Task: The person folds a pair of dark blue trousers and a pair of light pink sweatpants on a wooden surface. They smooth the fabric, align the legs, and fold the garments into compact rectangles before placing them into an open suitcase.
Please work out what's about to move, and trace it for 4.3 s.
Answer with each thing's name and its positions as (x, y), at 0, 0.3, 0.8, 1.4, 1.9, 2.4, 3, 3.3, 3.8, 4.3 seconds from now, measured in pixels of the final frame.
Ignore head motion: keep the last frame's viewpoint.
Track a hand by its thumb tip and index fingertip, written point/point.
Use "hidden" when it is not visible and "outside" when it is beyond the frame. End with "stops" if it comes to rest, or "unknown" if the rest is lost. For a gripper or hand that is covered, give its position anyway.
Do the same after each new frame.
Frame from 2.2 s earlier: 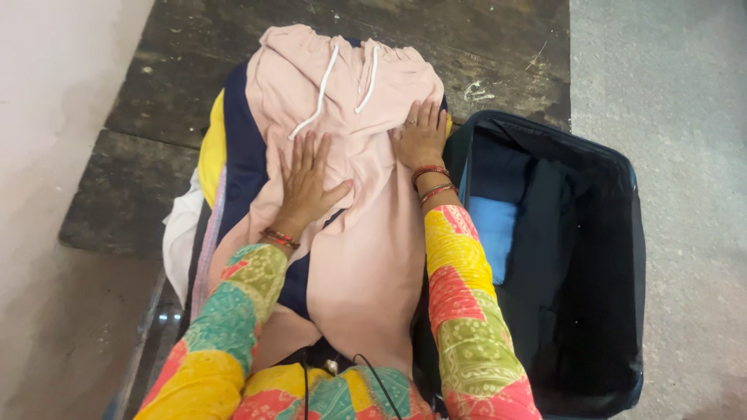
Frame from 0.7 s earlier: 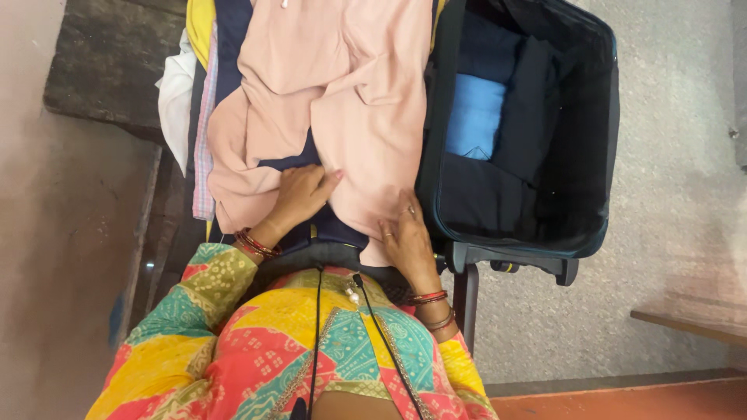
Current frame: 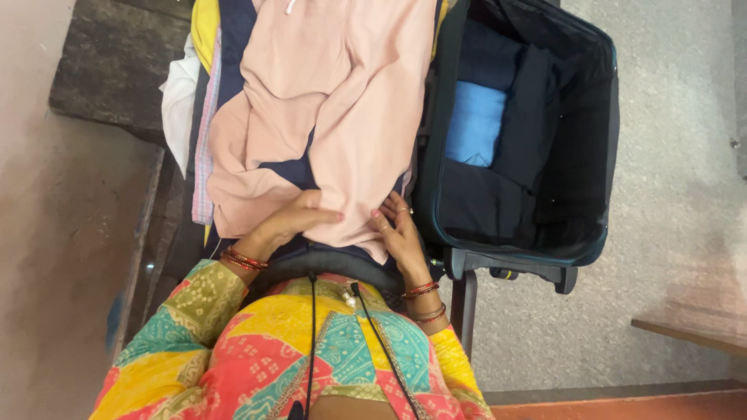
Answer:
left hand: (342, 216)/(351, 209) (347, 238)/(361, 225) (328, 240)/(350, 224) (349, 166)/(346, 166) (321, 208)/(307, 203) (352, 112)/(339, 113) (298, 97)/(278, 81) (271, 82)/(236, 50) (243, 57)/(219, 57) (263, 151)/(244, 138)
right hand: (374, 211)/(388, 189) (382, 203)/(377, 194) (388, 204)/(371, 195) (434, 171)/(472, 145) (384, 238)/(394, 218) (343, 194)/(369, 154) (337, 177)/(363, 142) (327, 168)/(347, 129) stops

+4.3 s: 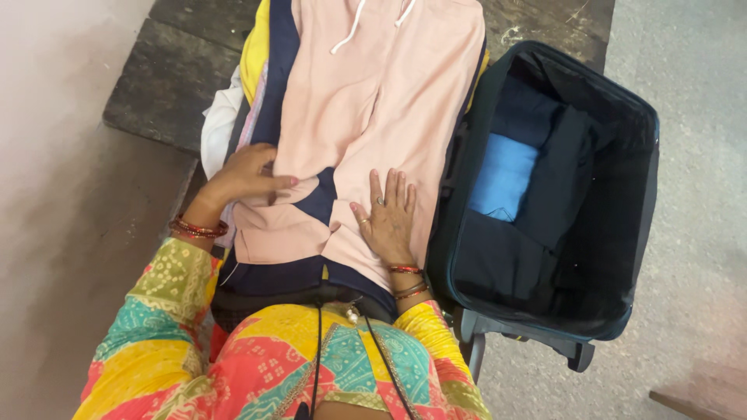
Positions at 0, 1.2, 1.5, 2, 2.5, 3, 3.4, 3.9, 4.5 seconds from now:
light pink sweatpants: (360, 131) (365, 139) (363, 132) (357, 129) (354, 145) (346, 139) stops
left hand: (296, 181)/(279, 166) (263, 161)/(264, 139) (260, 178)/(266, 145) (255, 156)/(247, 94) (245, 242)/(249, 223) (334, 230)/(329, 216) (340, 208)/(337, 200) (359, 172)/(354, 140) (371, 158)/(364, 157)
right hand: (353, 204)/(375, 170) (357, 201)/(358, 185) (342, 220)/(350, 203) (365, 185)/(409, 136) (331, 273)/(323, 254) (343, 262)/(341, 247) (357, 286)/(347, 283) (355, 288)/(354, 286) (374, 293)/(371, 288)

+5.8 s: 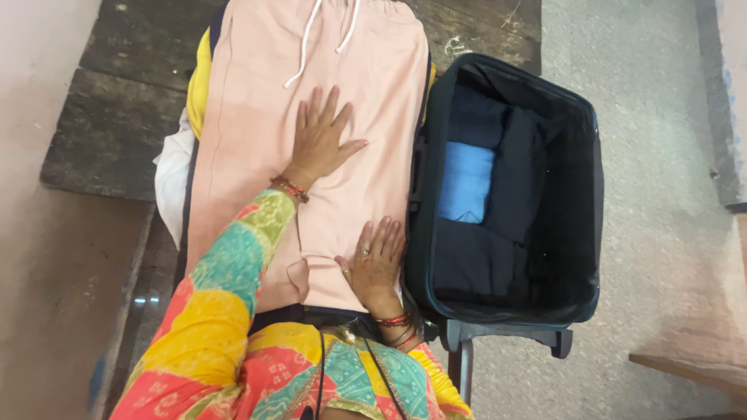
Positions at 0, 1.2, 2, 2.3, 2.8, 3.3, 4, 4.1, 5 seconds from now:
light pink sweatpants: (313, 152) (318, 142) (311, 142) (314, 141) (314, 141) (314, 141) (313, 136) stops
left hand: (364, 144)/(348, 101) (286, 59)/(267, 20) (317, 87)/(297, 49) (311, 117)/(281, 75) (313, 139)/(285, 107) (312, 135)/(286, 105) (307, 135)/(283, 104) (307, 134)/(283, 103) (303, 106)/(291, 89)
right hand: (339, 258)/(372, 222) (368, 119)/(396, 98) (367, 117)/(395, 98) (374, 118)/(397, 98) (375, 118)/(395, 99) (374, 100)/(388, 93) (334, 31)/(343, 22) (340, 29)/(343, 21) (346, 30)/(351, 24)

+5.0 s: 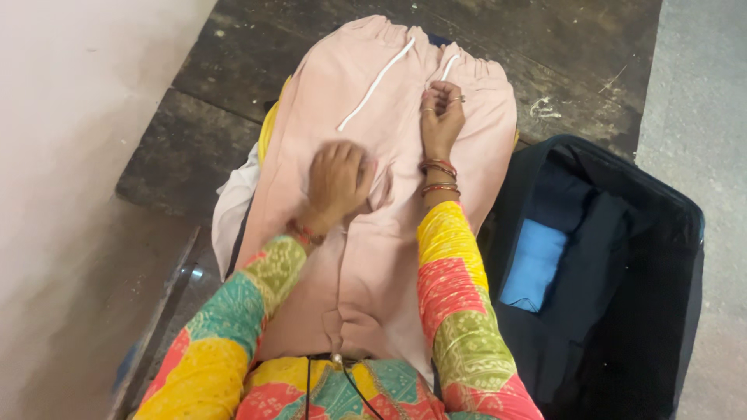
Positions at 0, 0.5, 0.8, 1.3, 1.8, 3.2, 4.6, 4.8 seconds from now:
light pink sweatpants: (379, 189) (378, 175) (379, 176) (369, 185) (367, 205) (339, 272) (347, 263) (352, 243)
left hand: (375, 165)/(366, 146) (406, 72)/(426, 56) (405, 78)/(421, 64) (395, 89)/(410, 66) (360, 231)/(348, 199) outside (338, 357)/(339, 322) (344, 367)/(349, 325)
right hand: (427, 93)/(433, 87) (418, 78)/(423, 75) (409, 97)/(417, 100) (397, 146)/(403, 137) (418, 180)/(422, 168) (373, 413)/(372, 381) (357, 373)/(368, 325) (354, 359)/(378, 311)

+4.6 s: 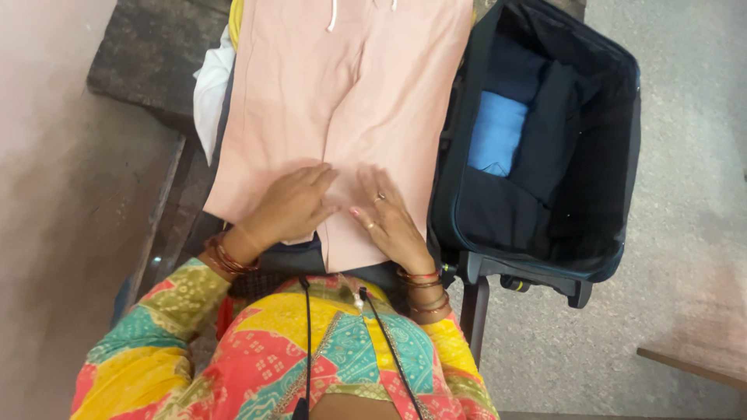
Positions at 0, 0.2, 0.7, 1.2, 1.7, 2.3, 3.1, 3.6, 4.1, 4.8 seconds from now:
light pink sweatpants: (338, 103) (341, 93) (347, 84) (344, 90) stops
folded dark blue trousers: (549, 131) (549, 131) (549, 131) (549, 131) (549, 131) (549, 131) (549, 131) (552, 146) (554, 148) (533, 138)
left hand: (331, 213)/(330, 182) (336, 227)/(339, 190) (380, 146)/(377, 91) (378, 110)/(376, 68) (375, 120)/(370, 77) (408, 194)/(402, 136) (455, 211)/(459, 203) stops
right hand: (351, 219)/(359, 180) (345, 221)/(367, 176) (346, 219)/(371, 177) (346, 217)/(377, 176) (355, 210)/(386, 169) (397, 231)/(414, 192) (511, 193)/(529, 170) (494, 185)/(517, 163) (509, 177)/(533, 168) (500, 187)/(494, 180)

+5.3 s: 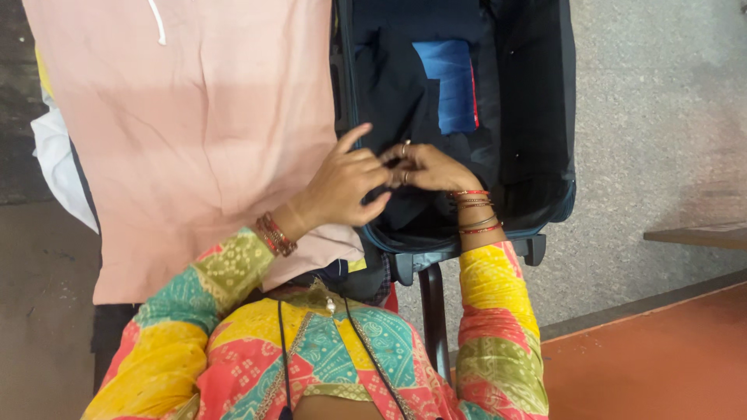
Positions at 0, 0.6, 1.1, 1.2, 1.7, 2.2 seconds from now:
left hand: (385, 201)/(382, 188) (388, 191)/(389, 188) (396, 221)/(388, 180) (396, 218)/(393, 166) (404, 203)/(393, 183) (403, 193)/(386, 191)
right hand: (399, 177)/(384, 163) (419, 150)/(438, 127) (404, 169)/(406, 136) (404, 160)/(416, 127) (411, 164)/(426, 115) (416, 164)/(432, 115)

